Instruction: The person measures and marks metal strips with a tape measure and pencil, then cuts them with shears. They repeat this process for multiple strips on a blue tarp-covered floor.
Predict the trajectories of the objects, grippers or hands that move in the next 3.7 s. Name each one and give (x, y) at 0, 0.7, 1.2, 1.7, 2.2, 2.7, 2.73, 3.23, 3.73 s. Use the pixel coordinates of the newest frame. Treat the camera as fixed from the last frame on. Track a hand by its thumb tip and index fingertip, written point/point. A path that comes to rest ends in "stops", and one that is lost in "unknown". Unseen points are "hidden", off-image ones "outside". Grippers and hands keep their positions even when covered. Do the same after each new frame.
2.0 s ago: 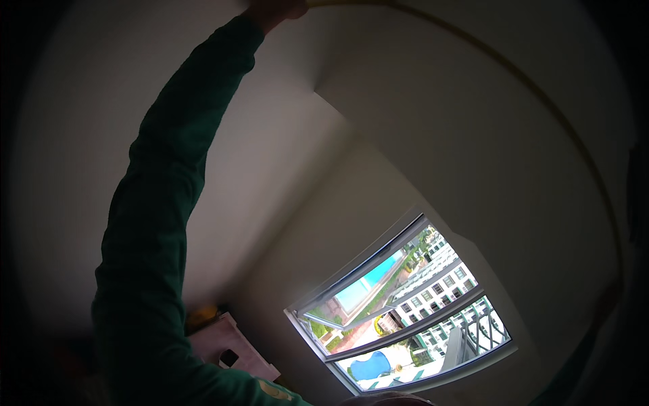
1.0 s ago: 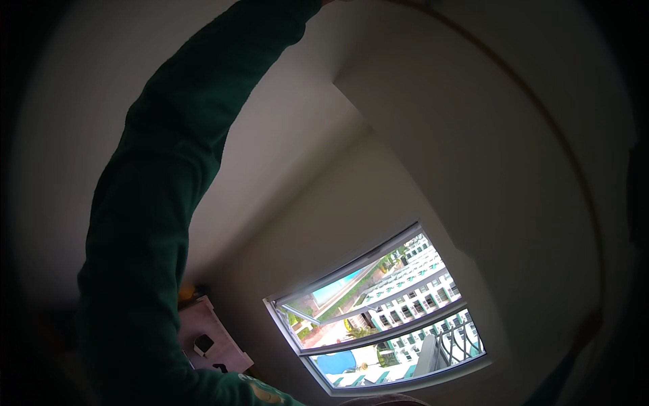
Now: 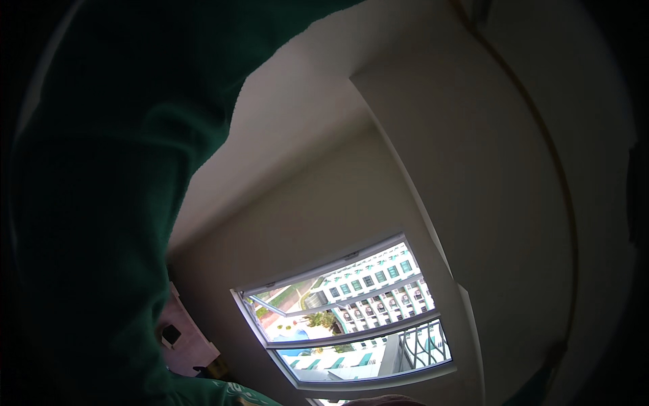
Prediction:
red tape measure with yellow blade: (560, 349) (561, 351) (565, 352) (565, 352) (565, 353) (565, 354) (565, 354) (564, 353) (513, 397)
left hand: outside outside outside outside outside outside outside outside (191, 105)/(169, 105)

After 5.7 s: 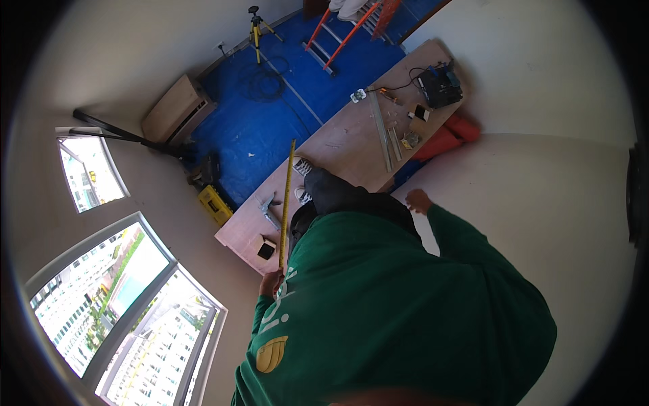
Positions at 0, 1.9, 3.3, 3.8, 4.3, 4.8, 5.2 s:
red tape measure with yellow blade: (287, 208) (289, 119) (318, 66) (343, 94) (355, 89) (380, 94) (387, 86)
left hand: (281, 266)/(285, 273) (264, 125)/(266, 125) (259, 179)/(261, 183) (253, 167)/(253, 171) (260, 75)/(260, 74) (377, 7)/outside outside
right hand: (403, 201)/(406, 203) (280, 113)/(283, 120) (313, 62)/(315, 62) (339, 87)/(342, 90) (352, 85)/(352, 87) (381, 90)/(379, 90) (386, 81)/(386, 81)

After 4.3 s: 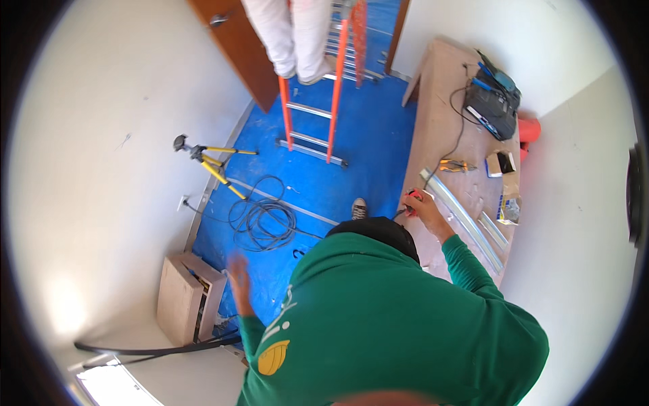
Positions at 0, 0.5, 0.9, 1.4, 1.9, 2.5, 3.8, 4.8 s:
red tape measure with yellow blade: (413, 200) (457, 182) (454, 159) (460, 122) (456, 95) (446, 38) outside outside
right hand: (404, 196)/(404, 198) (455, 174)/(450, 176) (448, 149)/(447, 150) (458, 116)/(455, 116) (454, 90)/(451, 93) (442, 35)/(442, 39) outside outside

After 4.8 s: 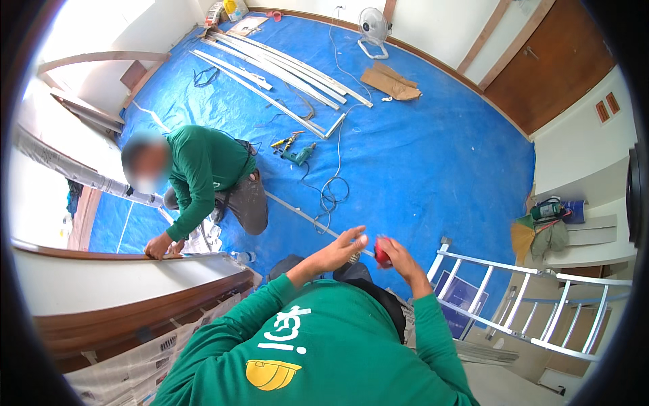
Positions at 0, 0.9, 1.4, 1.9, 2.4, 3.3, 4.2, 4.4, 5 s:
red tape measure with yellow blade: (382, 253) (246, 117) (210, 85) (208, 60) hidden hidden hidden hidden hidden
left hand: (361, 236)/(361, 230) (243, 105)/(253, 109) (204, 80)/(214, 80) (207, 57)/(210, 62) (198, 80)/(196, 84) (180, 51)/(179, 55) (186, 44)/(187, 44) (185, 48)/(187, 49) (211, 60)/(212, 63)
right hand: (381, 242)/(375, 247) (341, 99)/(347, 109) (328, 123)/(332, 131) (270, 56)/(273, 61) (233, 73)/(233, 78) (194, 63)/(192, 75) (175, 69)/(175, 75) (169, 76)/(169, 81) (202, 74)/(202, 81)

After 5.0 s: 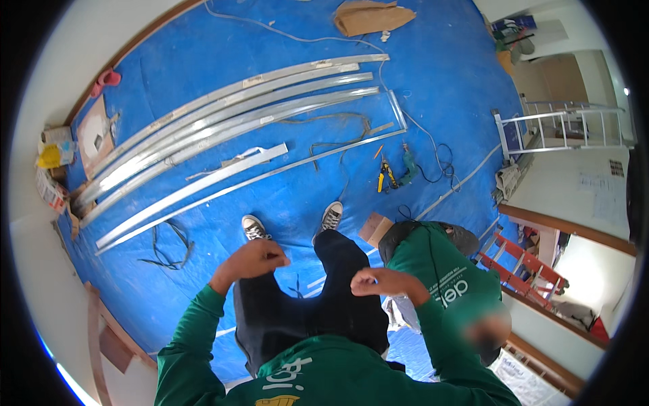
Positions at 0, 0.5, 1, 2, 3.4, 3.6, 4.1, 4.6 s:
red tape measure with yellow blade: hidden (275, 192) (287, 145) (261, 158) (300, 156) (293, 162) (300, 159) (284, 170)
long thin metal angle strip: (248, 181) (248, 181) (248, 181) (248, 181) (215, 211) (216, 215) (212, 202) (196, 225)
left hand: (287, 263)/(285, 261) (285, 186)/(282, 192) (278, 129)/(293, 137) (252, 161)/(252, 160) (224, 205)/(225, 195) (228, 216)/(228, 202) (209, 199)/(204, 188) (218, 180)/(226, 178)
right hand: (352, 291)/(353, 288) (325, 206)/(332, 204) (296, 139)/(293, 139) (256, 166)/(266, 157) (290, 158)/(296, 159) (284, 164)/(290, 165) (290, 158)/(296, 160) (280, 167)/(288, 167)

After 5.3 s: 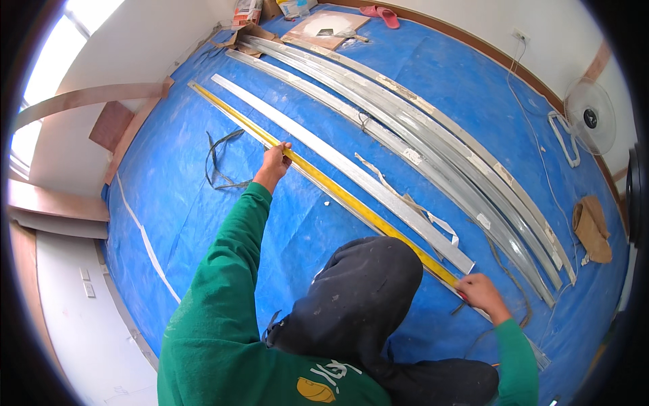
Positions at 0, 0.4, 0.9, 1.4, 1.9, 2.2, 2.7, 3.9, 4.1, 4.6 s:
red tape measure with yellow blade: (463, 291) (420, 254) (414, 249) (417, 245) (484, 307) (479, 308) (479, 309) (481, 325) stops
long thin metal angle strip: (327, 191) (327, 191) (327, 191) (344, 195) (462, 266) (440, 268) (485, 303) (493, 332) (506, 339) (499, 334)
left hand: (280, 142)/(285, 141) (274, 141)/(279, 140) (274, 138)/(279, 137) (282, 142)/(288, 147) (284, 151)/(279, 157) (397, 205)/(403, 194) (450, 296)/(463, 285) (471, 323)/(478, 319) (470, 323)/(478, 316) (470, 321)/(476, 313)
right hand: (458, 285)/(461, 291) (411, 250)/(413, 257) (408, 243)/(409, 248) (413, 240)/(417, 245) (476, 305)/(480, 310) (477, 312)/(484, 310) (477, 311)/(483, 311) (479, 324)/(485, 323) (484, 329)/(488, 329) (493, 363)/(486, 372)

